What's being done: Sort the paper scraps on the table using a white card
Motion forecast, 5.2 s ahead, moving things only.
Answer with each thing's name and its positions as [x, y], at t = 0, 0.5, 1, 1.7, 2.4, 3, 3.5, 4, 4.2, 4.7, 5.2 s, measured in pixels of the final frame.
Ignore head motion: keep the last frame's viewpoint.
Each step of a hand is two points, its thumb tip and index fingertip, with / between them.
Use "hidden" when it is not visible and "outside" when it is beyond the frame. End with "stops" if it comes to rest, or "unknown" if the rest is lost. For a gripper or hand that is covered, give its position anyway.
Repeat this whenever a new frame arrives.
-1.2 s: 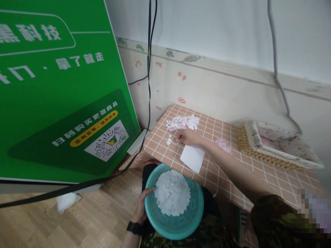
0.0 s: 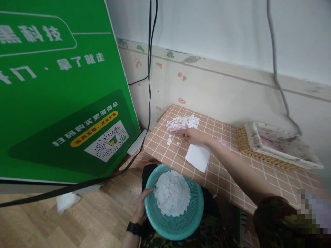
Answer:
white card: [198, 157] [218, 156] [218, 152] [192, 151] [175, 145] [178, 151] [175, 154] [177, 173] [220, 170] outside [311, 183]
teal plastic colander: [174, 202] [174, 202] [174, 202] [173, 203] [163, 199] [163, 198] [163, 195] [163, 197] [164, 199] [185, 223] [205, 240]
small cluster of white paper scraps: [171, 141] [171, 141] [171, 141] [171, 141] [169, 144] [172, 151] [171, 153] hidden hidden hidden hidden
left hand: [153, 188]/[157, 189] [153, 189]/[156, 189] [153, 189]/[156, 190] [153, 189]/[156, 189] [141, 189]/[144, 189] [141, 187]/[144, 188] [141, 185]/[144, 185] [141, 187]/[144, 186] [144, 190]/[146, 187] [167, 201]/[170, 201] [182, 211]/[184, 211]
right hand: [183, 139]/[176, 136] [201, 141]/[197, 142] [206, 136]/[206, 137] [198, 150]/[197, 147] [180, 149]/[176, 146] [188, 154]/[182, 150] [182, 164]/[176, 157] [186, 177]/[180, 169] [236, 168]/[232, 168] outside outside/[322, 177]

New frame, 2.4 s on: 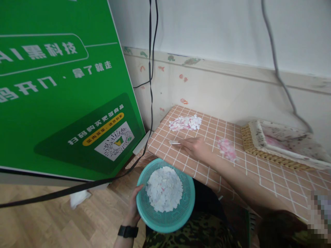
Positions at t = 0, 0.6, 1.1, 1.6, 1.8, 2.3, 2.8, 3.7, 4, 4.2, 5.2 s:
white card: [176, 143] [179, 149] [176, 151] [178, 169] [220, 167] outside [318, 182] [235, 150] [246, 135] [230, 137] [228, 135]
teal plastic colander: [165, 196] [166, 194] [166, 192] [166, 193] [167, 196] [187, 219] [207, 237] [208, 226] [206, 222] [205, 221] [190, 206]
small cluster of white paper scraps: [171, 143] [174, 150] [173, 152] hidden hidden hidden hidden hidden hidden hidden hidden
left hand: [145, 185]/[147, 186] [145, 183]/[148, 184] [145, 181]/[148, 182] [145, 183]/[148, 182] [147, 186]/[150, 184] [169, 198]/[172, 198] [184, 208]/[186, 208] [183, 203]/[186, 204] [181, 201]/[186, 205] [181, 200]/[185, 204] [168, 195]/[169, 197]
right hand: [181, 147]/[177, 144] [188, 152]/[183, 148] [183, 161]/[177, 154] [186, 173]/[181, 166] [235, 165]/[232, 166] outside outside/[330, 176] [243, 149]/[244, 136] [252, 139]/[251, 128] [240, 143]/[234, 137] [237, 135]/[234, 136]

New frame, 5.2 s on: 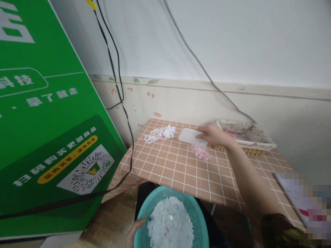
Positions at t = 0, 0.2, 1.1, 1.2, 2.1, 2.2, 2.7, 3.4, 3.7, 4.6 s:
white card: [192, 137] [180, 123] [178, 132] [179, 132] [174, 139] [175, 137] [176, 142] [167, 150] [158, 157] [174, 146]
teal plastic colander: [172, 224] [169, 221] [176, 222] [175, 222] [176, 225] [176, 225] [176, 225] [190, 222] [193, 222] [198, 223]
larger cluster of white paper scraps: hidden hidden [167, 138] [168, 141] [167, 147] [167, 146] [164, 146] [165, 142] [165, 142] [165, 146]
left hand: [146, 217]/[147, 220] [145, 214]/[148, 216] [150, 213]/[155, 215] [150, 214]/[154, 216] [149, 214]/[154, 216] [149, 214]/[154, 216] [149, 214]/[154, 216] [163, 209]/[170, 208] [166, 209]/[174, 207] [171, 208]/[179, 207]
right hand: [197, 135]/[197, 136] [184, 123]/[184, 122] [181, 129]/[178, 129] [182, 130]/[179, 129] [178, 136]/[174, 135] [177, 135]/[175, 135] [178, 139]/[177, 140] [172, 152]/[172, 152] [168, 167]/[163, 164] [182, 146]/[180, 146]

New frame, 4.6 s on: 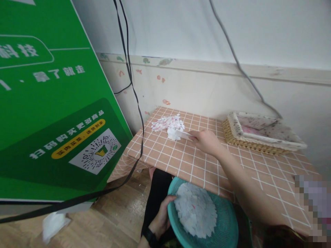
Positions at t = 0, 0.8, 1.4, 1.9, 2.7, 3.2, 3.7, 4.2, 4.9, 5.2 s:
white card: [184, 135] [183, 143] [183, 143] [188, 143] [187, 139] [184, 147] [180, 145] [174, 140] [186, 156] [185, 158]
teal plastic colander: [202, 214] [190, 212] [174, 212] [172, 213] [169, 215] [167, 215] [160, 213] [156, 211] [159, 210] [159, 209]
larger cluster of white paper scraps: [174, 134] [169, 142] [170, 148] [170, 149] [170, 149] [168, 153] [167, 157] [167, 157] [166, 158] [165, 161]
left hand: [175, 196]/[183, 196] [165, 194]/[170, 196] [150, 192]/[154, 193] [148, 191]/[149, 193] [145, 190]/[147, 191] [143, 189]/[145, 191] [136, 187]/[139, 187] [132, 186]/[135, 185] [135, 188]/[137, 188] [136, 187]/[138, 186]
right hand: [193, 136]/[190, 136] [190, 141]/[183, 138] [192, 142]/[187, 142] [192, 140]/[187, 138] [191, 135]/[187, 132] [188, 143]/[184, 140] [183, 142]/[180, 138] [178, 136]/[176, 131] [191, 151]/[188, 145] [191, 154]/[187, 148]

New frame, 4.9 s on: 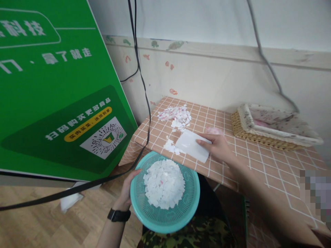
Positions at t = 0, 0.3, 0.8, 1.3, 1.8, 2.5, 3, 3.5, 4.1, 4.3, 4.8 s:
white card: [193, 145] [193, 147] [205, 134] [192, 140] [180, 145] [180, 145] [182, 134] [189, 137] [195, 131] [195, 133] [192, 138]
teal plastic colander: [165, 192] [165, 192] [163, 192] [162, 191] [160, 188] [160, 188] [160, 187] [161, 188] [163, 186] stops
larger cluster of white paper scraps: [172, 147] [171, 149] [168, 146] [170, 145] [166, 150] [166, 151] hidden hidden hidden hidden hidden
left hand: [143, 171]/[144, 172] [143, 171]/[146, 170] [141, 171]/[142, 171] [140, 170]/[142, 170] [138, 169]/[138, 168] [139, 170]/[140, 169] stops
right hand: [199, 141]/[195, 135] [199, 143]/[195, 137] [210, 131]/[209, 125] [198, 135]/[195, 131] [186, 140]/[182, 135] [184, 140]/[181, 136] [188, 129]/[186, 125] [195, 132]/[192, 127] [200, 127]/[199, 123] [200, 127]/[199, 124] [197, 132]/[195, 128]

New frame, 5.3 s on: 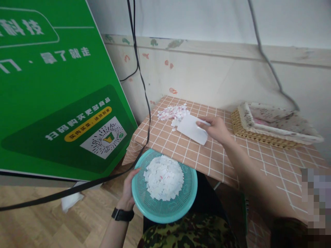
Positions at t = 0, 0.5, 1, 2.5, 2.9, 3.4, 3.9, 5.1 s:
white card: [193, 129] [190, 124] [191, 126] [193, 129] [192, 132] [200, 138] [225, 136] [195, 122]
teal plastic colander: [164, 186] [177, 193] [177, 191] [175, 190] stops
left hand: [142, 171]/[145, 171] [155, 176]/[158, 178] [155, 175]/[160, 177] [154, 175]/[157, 177] stops
right hand: [199, 123]/[196, 119] [196, 118]/[193, 115] [195, 120]/[192, 116] [198, 122]/[194, 121] [197, 126]/[194, 126] [208, 135]/[206, 130] [236, 135]/[234, 130] [202, 120]/[198, 116]

